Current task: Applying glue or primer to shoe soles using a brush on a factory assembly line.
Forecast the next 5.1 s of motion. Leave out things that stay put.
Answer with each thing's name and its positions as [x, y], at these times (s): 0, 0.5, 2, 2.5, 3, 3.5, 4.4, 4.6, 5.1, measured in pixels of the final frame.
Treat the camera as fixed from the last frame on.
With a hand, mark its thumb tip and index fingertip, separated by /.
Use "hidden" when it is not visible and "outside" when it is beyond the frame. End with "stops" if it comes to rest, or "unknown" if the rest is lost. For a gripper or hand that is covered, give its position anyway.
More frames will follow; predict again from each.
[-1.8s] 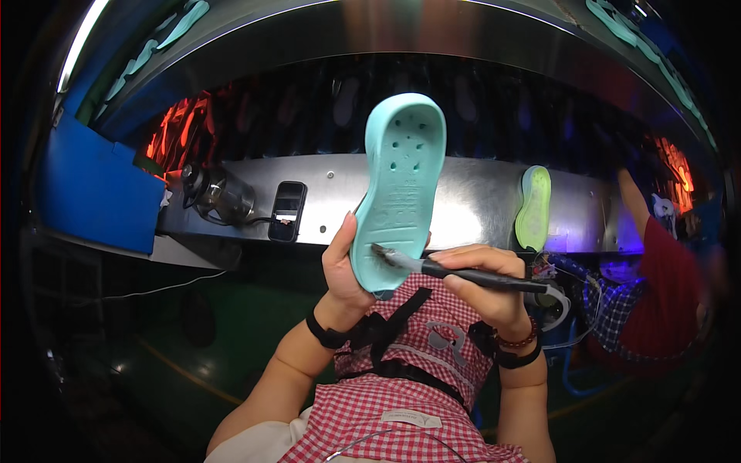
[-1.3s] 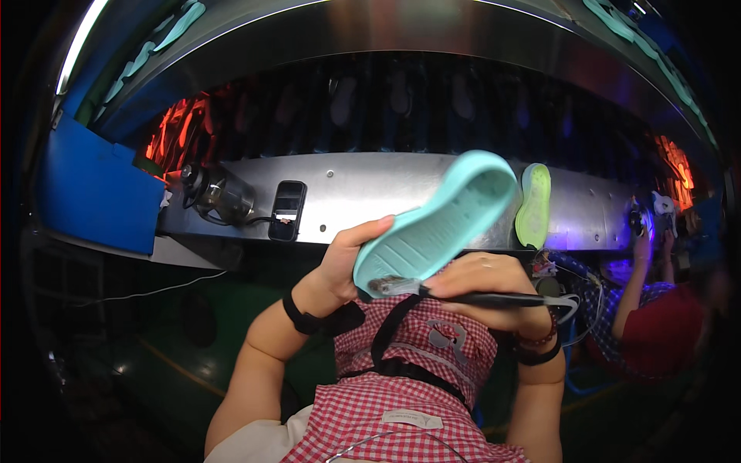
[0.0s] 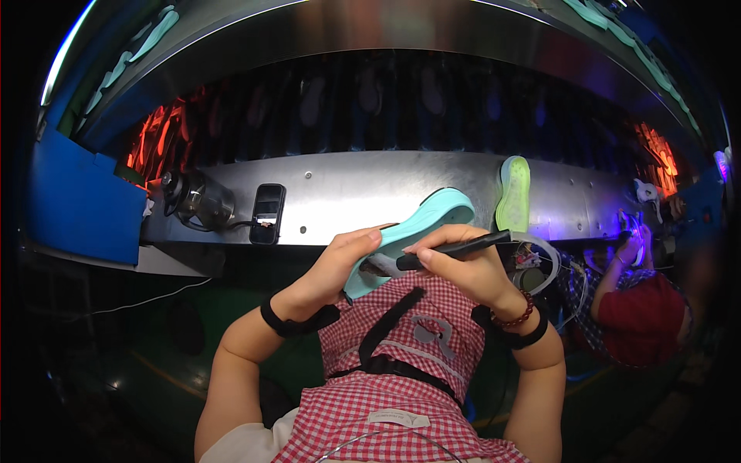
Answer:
black-handled glue brush with feed tube: [440, 251] [429, 233] [439, 209] [405, 247] [445, 242] [428, 250] [504, 218] [513, 213] [518, 221]
turquoise shoe sole: [408, 237] [402, 222] [389, 227] [383, 220] [371, 216] [378, 220] [172, 20] stops
left hand: [379, 234]/[400, 230] [370, 229]/[389, 221] [363, 225]/[390, 219] [367, 217]/[385, 203] [340, 218]/[370, 211] [342, 221]/[376, 223] outside/[213, 3] outside outside
right hand: [420, 257]/[412, 253] [408, 235]/[405, 239] [427, 210]/[428, 195] [398, 253]/[401, 228] [452, 244]/[434, 230] [424, 249]/[414, 233] [520, 225]/[514, 211] [518, 221]/[520, 208] [523, 225]/[525, 215]

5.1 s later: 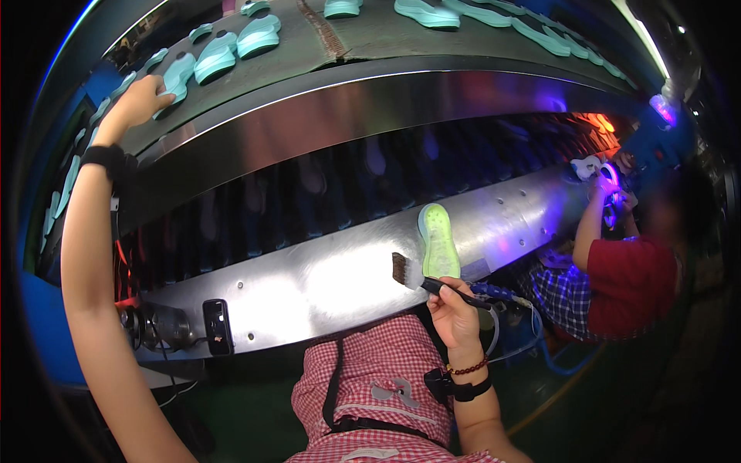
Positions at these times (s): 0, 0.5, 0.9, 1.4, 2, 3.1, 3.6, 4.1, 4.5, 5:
black-handled glue brush with feed tube: [438, 287] [422, 304] [363, 330] [332, 337] [343, 377] [346, 373] [347, 405] [362, 387] [367, 395] [351, 366]
turquoise shoe sole: [176, 79] [190, 258] [327, 347] [332, 345] [307, 356] [259, 333] [325, 337] [327, 367] [298, 371] [311, 358]
left hand: [172, 97]/[161, 96] [177, 310]/[195, 267] [273, 332]/[327, 320] [286, 334]/[320, 316] [260, 336]/[307, 325] [207, 335]/[250, 298] [278, 350]/[312, 343] [289, 362]/[319, 360] [246, 373]/[283, 364] [254, 338]/[306, 323]
right hand: [444, 289]/[444, 278] [427, 306]/[428, 292] [362, 333]/[356, 321] [322, 343]/[318, 331] [331, 390]/[320, 378] [348, 383]/[336, 370] [348, 415]/[329, 408] [370, 405]/[351, 400] [367, 405]/[354, 399] [340, 373]/[331, 359]

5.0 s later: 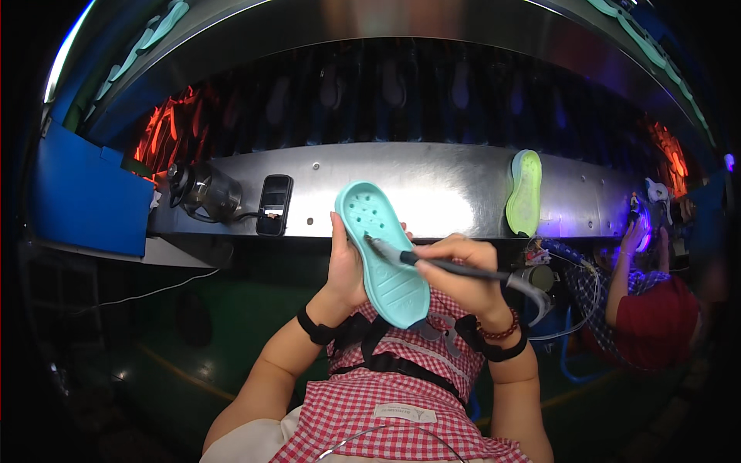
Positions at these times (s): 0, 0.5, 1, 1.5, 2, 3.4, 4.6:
black-handled glue brush with feed tube: [438, 264] [424, 297] [437, 272] [422, 292] [431, 309] [442, 261] [439, 234]
turquoise shoe sole: [382, 252] [355, 232] [343, 207] [362, 189] [376, 184] [417, 237] [411, 227]
left hand: [328, 213]/[393, 211] [289, 205]/[356, 180] [263, 189]/[340, 161] [318, 203]/[361, 176] [335, 190]/[381, 171] [386, 231]/[410, 222] [385, 234]/[402, 221]
right hand: [423, 270]/[419, 250] [407, 307]/[398, 290] [437, 286]/[427, 270] [414, 302]/[405, 284] [422, 322]/[413, 309] [439, 263]/[427, 254] [424, 229]/[420, 233]

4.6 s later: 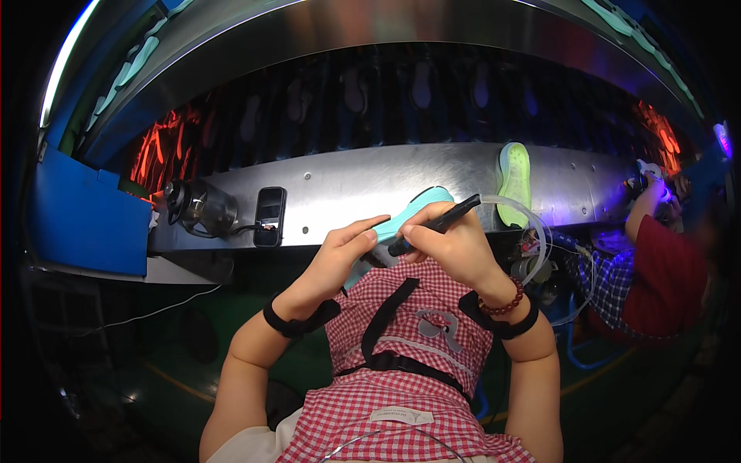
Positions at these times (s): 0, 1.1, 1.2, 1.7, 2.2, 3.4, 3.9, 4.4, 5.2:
black-handled glue brush with feed tube: [426, 230] [426, 263] [426, 265] [421, 270] [440, 221] [503, 212] [498, 212] [507, 228] [476, 209]
turquoise shoe sole: [399, 226] [384, 226] [384, 227] [383, 226] [382, 227] [290, 163] [148, 43] stops
turquoise shoe sole: hidden hidden hidden hidden hidden outside outside outside [309, 219]
left hand: [374, 235]/[391, 221] [348, 226]/[384, 226] [350, 226]/[386, 227] [346, 225]/[382, 226] [352, 224]/[384, 223] [242, 182]/[289, 164] outside outside [272, 218]/[329, 202]
right hand: [411, 227]/[407, 231] [421, 265]/[414, 254] [421, 268]/[416, 256] [417, 273]/[409, 261] [433, 221]/[431, 206] [531, 224]/[518, 200] [520, 220]/[506, 204] [527, 236]/[515, 223] [480, 210]/[475, 197]

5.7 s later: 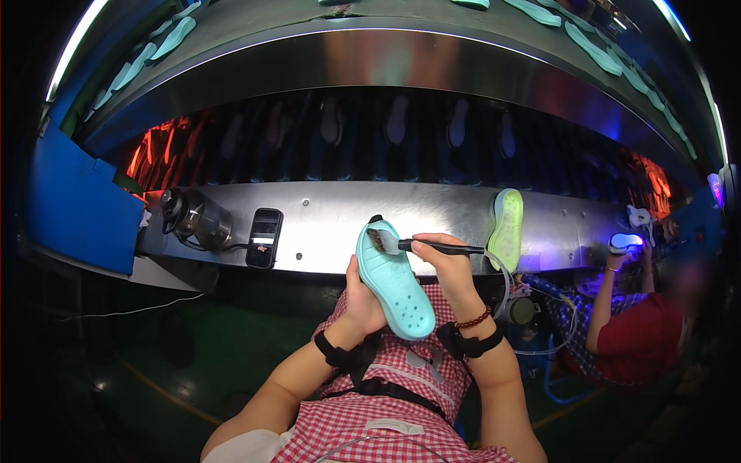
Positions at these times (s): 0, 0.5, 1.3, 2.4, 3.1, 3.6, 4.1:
black-handled glue brush with feed tube: [425, 245] [435, 278] [424, 330] [431, 329] [446, 337] [417, 292] [409, 326]
turquoise shoe sole: [394, 279] [376, 277] [331, 246] [405, 288] [371, 280] [364, 279] [348, 266]
left hand: [353, 255]/[401, 251] [329, 248]/[387, 248] [263, 244]/[335, 216] [379, 276]/[400, 280] [325, 260]/[363, 269] [313, 249]/[375, 241] [287, 242]/[358, 221]
right hand: [416, 245]/[413, 238] [423, 283]/[417, 270] [416, 346]/[409, 329] [425, 346]/[413, 328] [435, 352]/[431, 335] [402, 301]/[401, 284] [391, 333]/[386, 317]

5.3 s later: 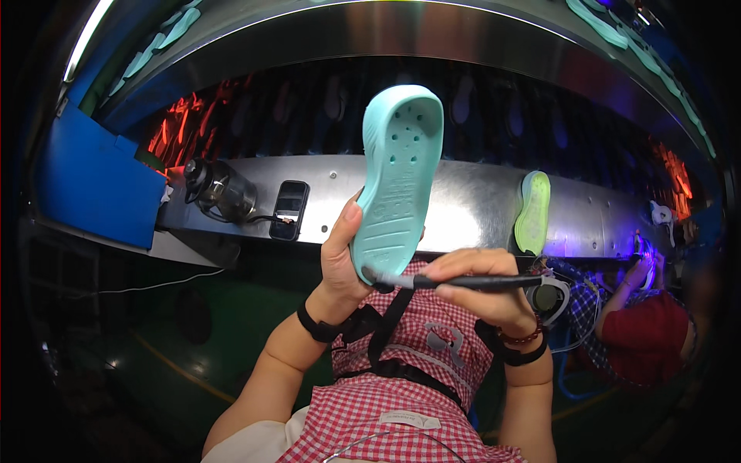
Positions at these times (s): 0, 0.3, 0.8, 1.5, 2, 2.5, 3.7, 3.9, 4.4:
black-handled glue brush with feed tube: [452, 281] [449, 317] [464, 312] [465, 281] [446, 261] [483, 229] [465, 259] [459, 243] [449, 290]
turquoise shoe sole: [397, 185] [404, 184] [429, 260] [418, 239] [394, 201] [222, 3] stops
turquoise shoe sole: hidden hidden hidden hidden outside outside [415, 256] [415, 255] [389, 242]
left hand: [352, 200]/[395, 183] [361, 187]/[409, 181] [413, 237]/[425, 251] [392, 222]/[418, 231] [361, 199]/[391, 195] outside [366, 226]/[428, 231] [373, 223]/[427, 225] [345, 220]/[398, 218]
right hand: [441, 293]/[433, 276] [438, 331]/[429, 315] [459, 321]/[442, 312] [462, 293]/[448, 273] [442, 268]/[435, 249] [487, 234]/[486, 220] [466, 263]/[464, 251] [459, 244]/[457, 234] [437, 298]/[433, 284]

